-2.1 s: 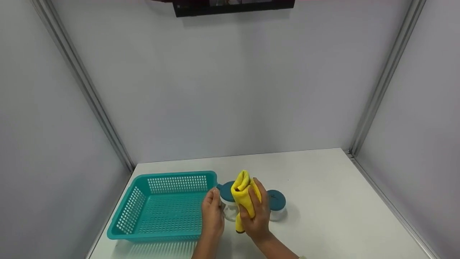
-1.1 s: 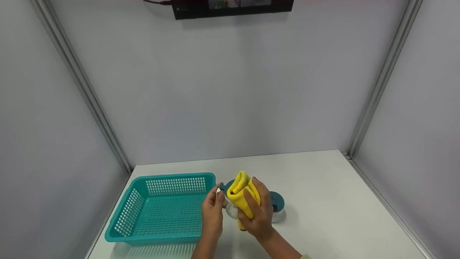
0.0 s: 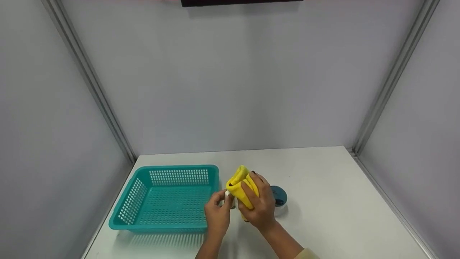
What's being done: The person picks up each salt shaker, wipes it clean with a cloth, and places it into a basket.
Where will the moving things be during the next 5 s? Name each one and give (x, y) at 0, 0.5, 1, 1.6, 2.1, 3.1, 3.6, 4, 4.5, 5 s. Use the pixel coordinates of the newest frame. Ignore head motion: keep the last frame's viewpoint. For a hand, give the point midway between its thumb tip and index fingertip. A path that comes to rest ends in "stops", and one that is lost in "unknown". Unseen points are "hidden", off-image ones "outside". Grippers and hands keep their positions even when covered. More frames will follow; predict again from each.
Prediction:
yellow cloth with dark trim: (242, 189) (239, 191) (237, 196) (237, 200) (237, 202) (242, 206) (245, 207) (249, 209) (253, 210) (258, 208)
left hand: (230, 192) (230, 197) (227, 199) (227, 202) (227, 204) (226, 204) (226, 203) stops
right hand: (240, 190) (236, 194) (233, 199) (232, 203) (234, 205) (240, 209) (244, 208) (248, 206) (255, 201) (263, 197)

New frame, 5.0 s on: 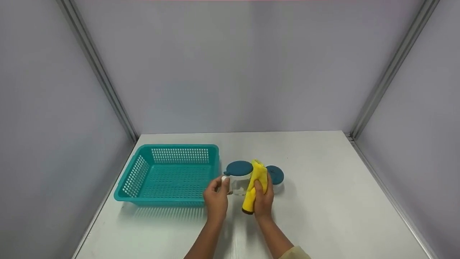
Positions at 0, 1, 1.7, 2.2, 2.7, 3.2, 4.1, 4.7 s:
yellow cloth with dark trim: (255, 186) (255, 187) (253, 187) (251, 188) (246, 188) (238, 189) (231, 184) (232, 186)
right hand: (260, 176) (256, 179) (254, 179) (251, 180) (245, 183) (236, 191) (228, 184) (226, 180)

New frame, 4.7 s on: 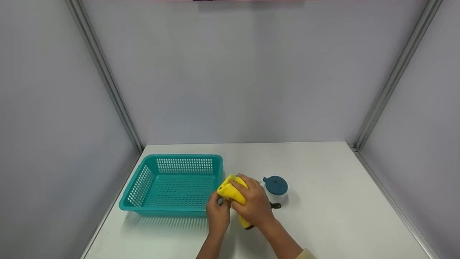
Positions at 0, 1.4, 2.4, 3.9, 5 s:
yellow cloth with dark trim: (236, 196) (236, 194) (237, 191) (249, 185) (252, 195)
right hand: (230, 189) (228, 183) (231, 178) (250, 174) (253, 187)

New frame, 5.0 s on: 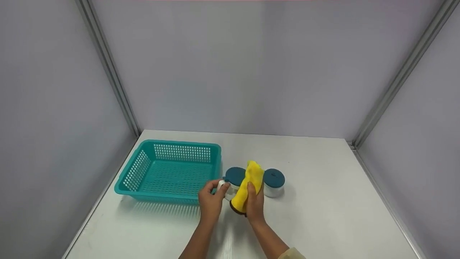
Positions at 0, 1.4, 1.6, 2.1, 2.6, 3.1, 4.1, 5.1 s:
yellow cloth with dark trim: (249, 186) (236, 185) (235, 184) (235, 180) (238, 178) (243, 175) (247, 177) (242, 185)
left hand: (225, 182) (223, 183) (224, 183) (224, 182) (223, 180) (220, 178) (216, 174) (218, 180)
right hand: (250, 179) (229, 169) (229, 169) (227, 166) (229, 165) (237, 162) (250, 166) (246, 175)

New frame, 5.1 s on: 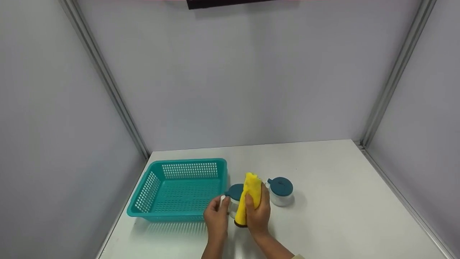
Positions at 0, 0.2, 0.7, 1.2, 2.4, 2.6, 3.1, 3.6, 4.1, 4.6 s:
clear salt shaker with teal lid: (236, 201) (235, 201) (233, 201) (234, 200) (233, 197) (233, 197) (236, 196) (234, 195) (232, 194) (229, 194)
yellow cloth with dark trim: (249, 198) (244, 201) (241, 203) (237, 204) (241, 207) (239, 208) (242, 207) (242, 210) (246, 208) (251, 203)
left hand: (225, 195) (224, 194) (223, 194) (220, 194) (216, 191) (216, 191) (219, 191) (217, 191) (216, 190) (212, 190)
right hand: (252, 187) (247, 191) (239, 198) (236, 204) (228, 220) (226, 220) (225, 219) (227, 222) (231, 221) (234, 216)

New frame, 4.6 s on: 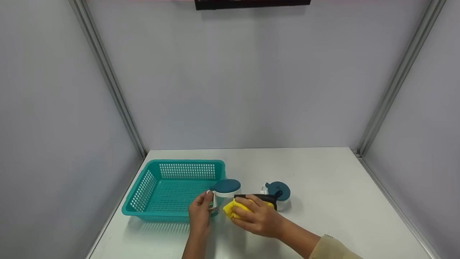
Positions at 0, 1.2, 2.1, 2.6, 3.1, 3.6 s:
yellow cloth with dark trim: (249, 206) (262, 194) stops
right hand: (232, 219) (244, 202) (246, 199) (245, 201) (246, 199) (248, 197)

